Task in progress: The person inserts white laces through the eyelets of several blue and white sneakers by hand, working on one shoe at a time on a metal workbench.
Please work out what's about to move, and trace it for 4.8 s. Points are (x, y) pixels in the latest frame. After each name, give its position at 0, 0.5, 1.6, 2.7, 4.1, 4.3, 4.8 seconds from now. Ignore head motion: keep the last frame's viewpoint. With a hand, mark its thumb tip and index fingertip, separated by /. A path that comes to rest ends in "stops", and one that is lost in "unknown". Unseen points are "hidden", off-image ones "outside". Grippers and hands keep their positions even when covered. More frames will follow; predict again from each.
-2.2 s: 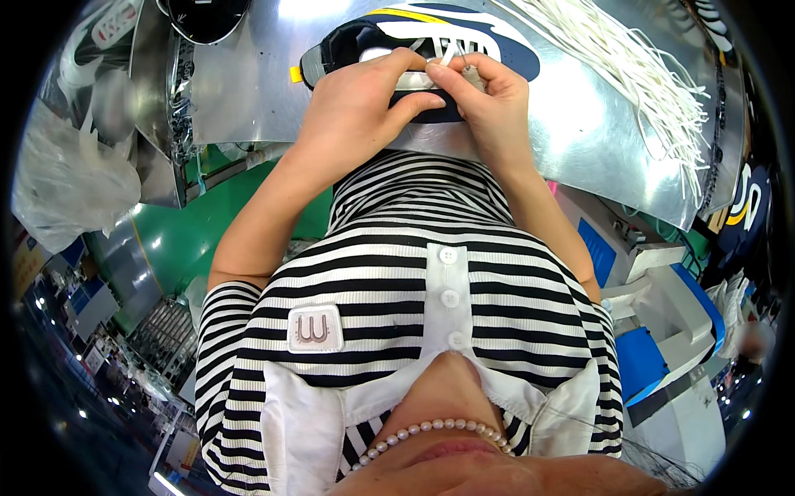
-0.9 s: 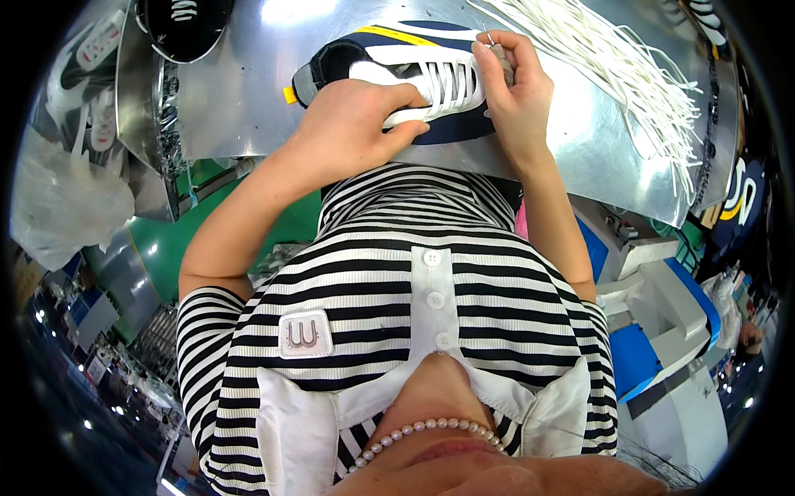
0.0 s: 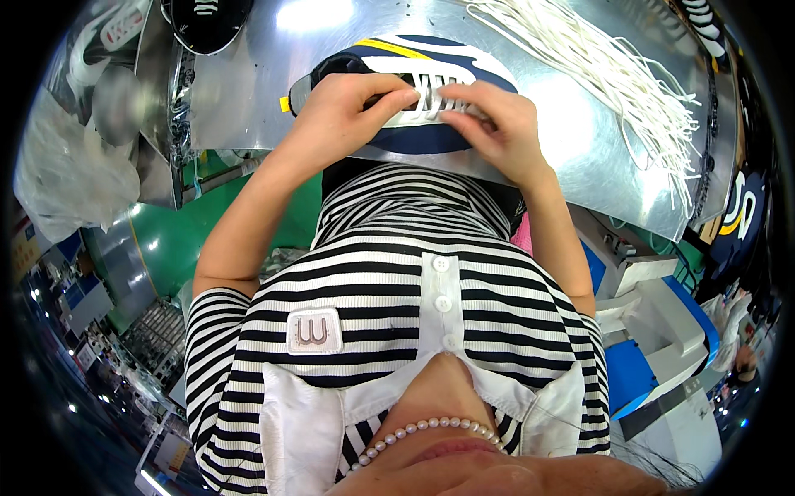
navy and white sneaker upper: (407, 89) (396, 91) (398, 94) (395, 66) hidden hidden hidden
navy and white sneaker upper: hidden hidden hidden outside outside outside (360, 69)
small metal lacing hook tool: (472, 110) (485, 82) (507, 64) (463, 106) hidden hidden (476, 66)
left hand: (408, 104)/(405, 98) (401, 92)/(399, 95) (337, 136)/(312, 105) (351, 62)/(374, 59) outside outside (274, 86)/(269, 67)
right hand: (447, 111)/(446, 96) (452, 84)/(454, 70) (483, 58)/(480, 53) (449, 114)/(452, 105) unknown

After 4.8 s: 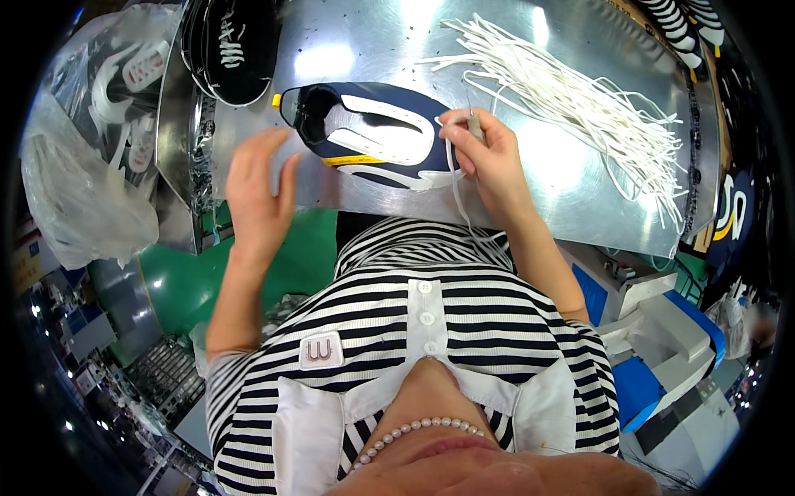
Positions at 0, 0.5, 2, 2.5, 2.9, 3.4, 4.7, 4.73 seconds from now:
navy and white sneaker upper: (375, 134) (379, 118) (384, 119) (383, 148) (380, 122) (382, 108) (391, 118) (393, 117)
small metal lacing hook tool: (475, 128) (476, 105) (462, 134) (463, 138) (526, 129) (518, 107) (474, 79) (474, 79)
white shoelace: (457, 186) (460, 162) (431, 169) (439, 182) (427, 180) (439, 164) (436, 112) (437, 112)
left hand: (300, 149)/(294, 131) (412, 100)/(436, 123) (421, 126)/(426, 123) (431, 146)/(428, 131) (399, 113)/(419, 126) (409, 144)/(403, 124) (426, 128)/(413, 122) (429, 127)/(415, 122)
right hand: (447, 134)/(442, 121) (445, 107)/(455, 87) (458, 135)/(462, 117) (454, 142)/(464, 126) (491, 135)/(502, 108) (485, 100)/(488, 101) (436, 79)/(435, 71) (436, 79)/(434, 71)

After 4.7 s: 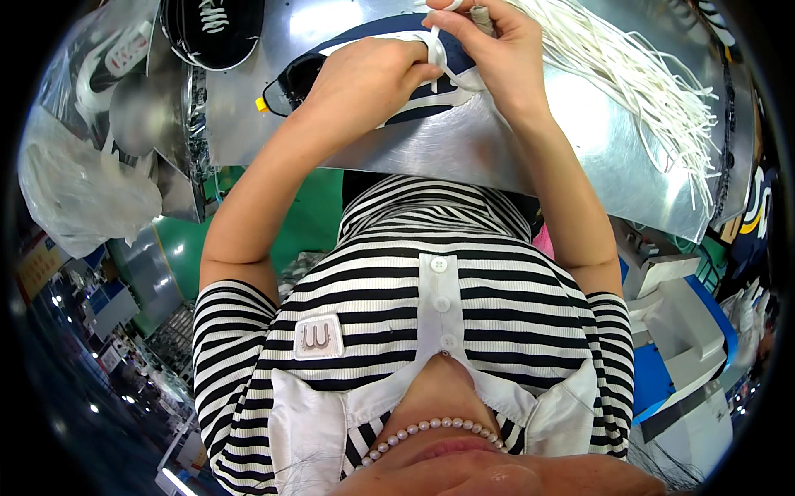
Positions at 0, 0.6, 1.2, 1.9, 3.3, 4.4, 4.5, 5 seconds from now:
navy and white sneaker upper: (388, 64) (390, 66) (387, 72) (388, 52) (431, 45) (420, 67) stops
small metal lacing hook tool: (482, 19) (466, 91) (502, 74) (546, 55) (582, 77) (526, 51) (509, 56) (505, 80)
white shoelace: (440, 57) (433, 46) (430, 44) (420, 136) (341, 30) (485, 85) (477, 91) (478, 107)
left hand: (431, 74)/(417, 69) (430, 61)/(414, 58) (412, 81)/(421, 64) (395, 101)/(415, 86) (169, 58)/(165, 54) (440, 51)/(433, 76) (462, 41)/(453, 79) (457, 68)/(449, 69)
right hand: (436, 20)/(433, 11) (458, 94)/(464, 88) (430, 76)/(445, 65) (496, 58)/(526, 45) (540, 69)/(564, 57) (482, 50)/(489, 35) (474, 55)/(487, 35) (490, 80)/(494, 70)

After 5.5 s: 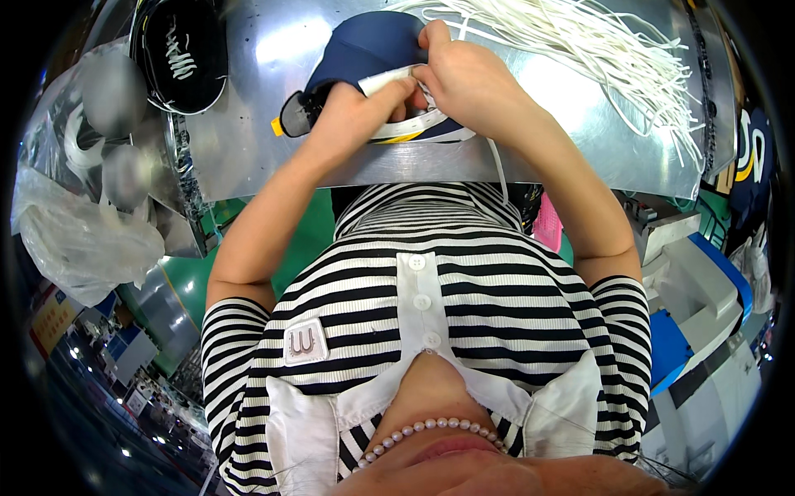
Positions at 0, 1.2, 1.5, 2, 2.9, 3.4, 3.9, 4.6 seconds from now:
navy and white sneaker upper: (379, 77) (387, 82) (382, 81) (380, 80) (378, 94) (379, 84) (376, 86) (369, 106)
small metal lacing hook tool: hidden hidden (446, 101) (452, 136) (433, 92) (436, 128) (428, 119) (415, 108)
white shoelace: (430, 104) (429, 92) (416, 88) (418, 87) (408, 104) (427, 91) (414, 83) (405, 143)
left hand: (410, 82)/(417, 100) (402, 120)/(393, 114) (395, 115)/(383, 112) (398, 110)/(389, 93) (403, 122)/(390, 102) (404, 114)/(392, 99) (400, 124)/(395, 114) (382, 154)/(386, 145)
right hand: (423, 70)/(432, 54) (455, 28)/(447, 18) (445, 108)/(441, 91) (425, 139)/(436, 112) (425, 100)/(411, 81) (436, 133)/(438, 123) (415, 114)/(431, 106) (397, 126)/(391, 113)

